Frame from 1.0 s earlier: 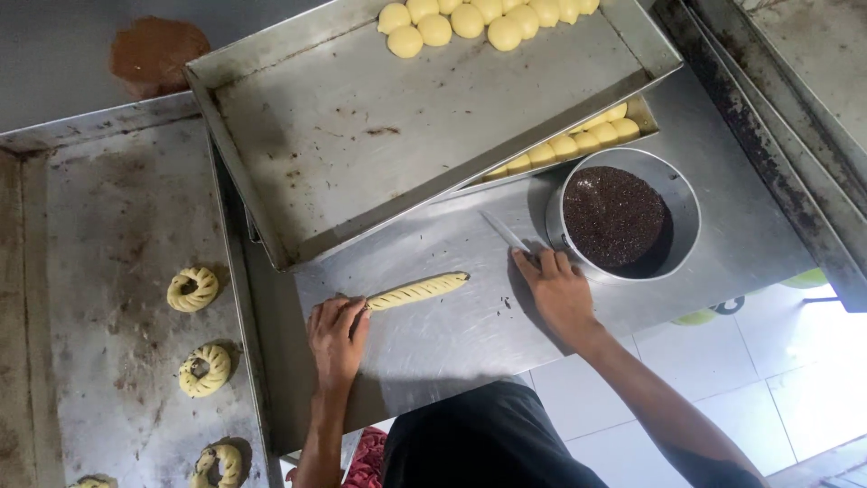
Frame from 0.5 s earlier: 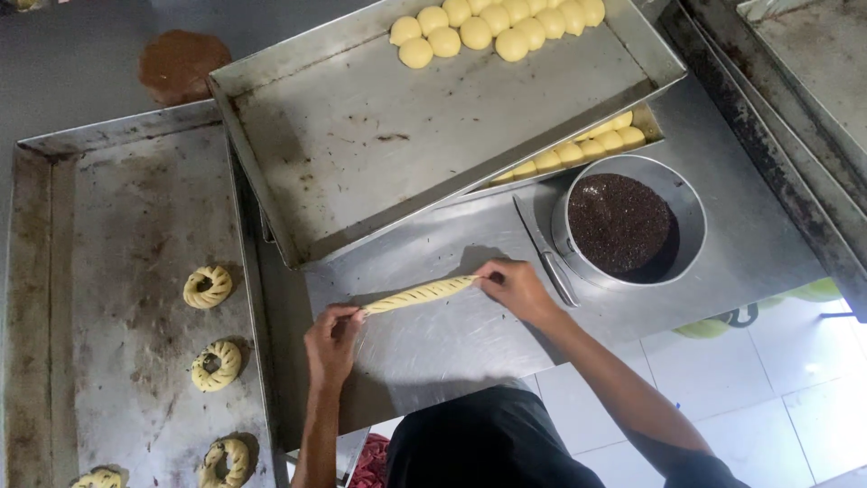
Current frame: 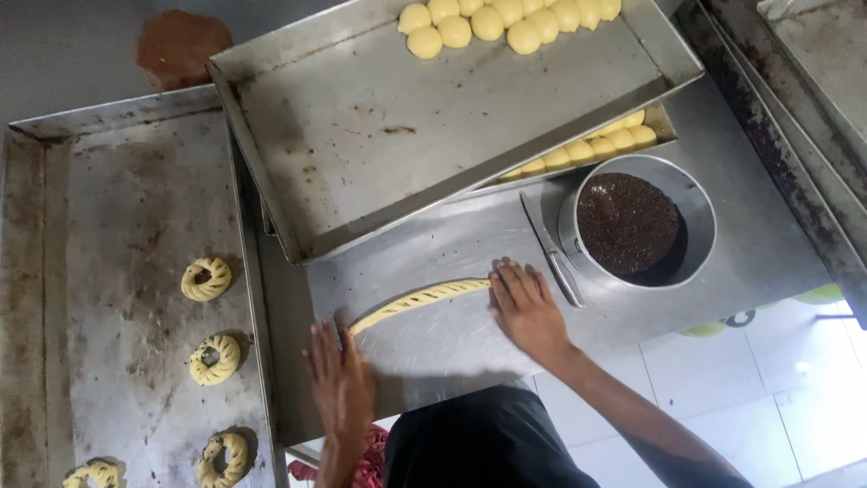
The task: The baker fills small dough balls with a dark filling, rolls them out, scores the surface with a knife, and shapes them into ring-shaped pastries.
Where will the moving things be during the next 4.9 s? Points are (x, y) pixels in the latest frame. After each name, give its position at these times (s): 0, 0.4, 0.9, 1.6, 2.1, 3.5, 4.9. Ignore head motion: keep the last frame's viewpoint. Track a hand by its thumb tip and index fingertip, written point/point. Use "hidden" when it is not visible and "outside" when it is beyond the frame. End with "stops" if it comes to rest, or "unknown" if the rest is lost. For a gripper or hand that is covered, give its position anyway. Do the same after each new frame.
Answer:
scored filled pastry dough: (417, 297) (418, 293) (419, 297) (422, 295) (434, 318) (434, 307) (444, 313)
left hand: (361, 346)/(343, 323) (383, 325)/(332, 295) (358, 322)/(343, 301) (339, 299)/(354, 300) (388, 288)/(397, 291) (419, 279)/(414, 278) (436, 309)/(431, 298)
right hand: (493, 309)/(496, 275) (471, 296)/(487, 247) (490, 282)/(484, 258) (495, 250)/(490, 260) (458, 274)/(455, 274) (433, 279)/(426, 277) (444, 295)/(436, 282)

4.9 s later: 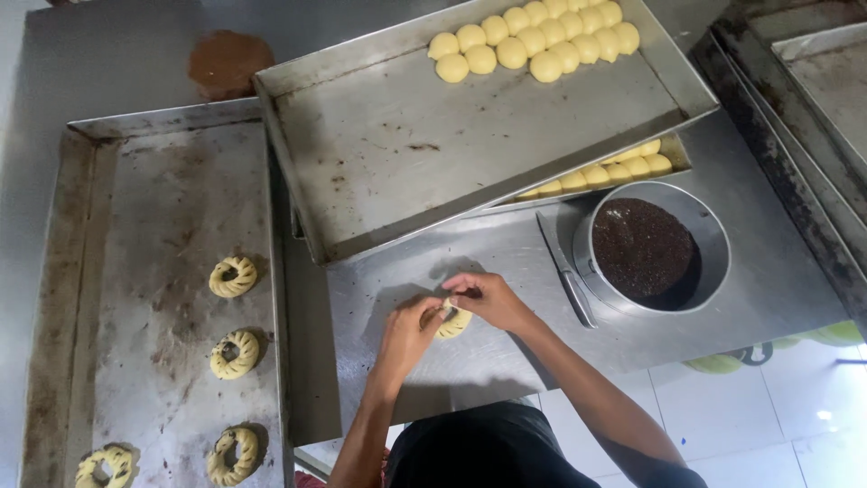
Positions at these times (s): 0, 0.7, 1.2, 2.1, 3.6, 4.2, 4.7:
scored filled pastry dough: (451, 319) (350, 308) (231, 203) (257, 202) (238, 187) stops
yellow dough ball: (451, 68) (451, 68) (451, 68) (451, 68) (451, 66) (412, 69) (457, 249)
left hand: (444, 313)/(439, 302) (323, 290)/(331, 292) (198, 182)/(204, 181) (231, 183)/(233, 184) (444, 67)/(433, 82) (400, 73)/(394, 67) (444, 247)/(453, 236)
right hand: (452, 301)/(445, 288) (353, 282)/(335, 270) (227, 176)/(211, 169) (241, 184)/(235, 175) (486, 277)/(483, 287) (495, 272)/(488, 266) (479, 270)/(479, 256)

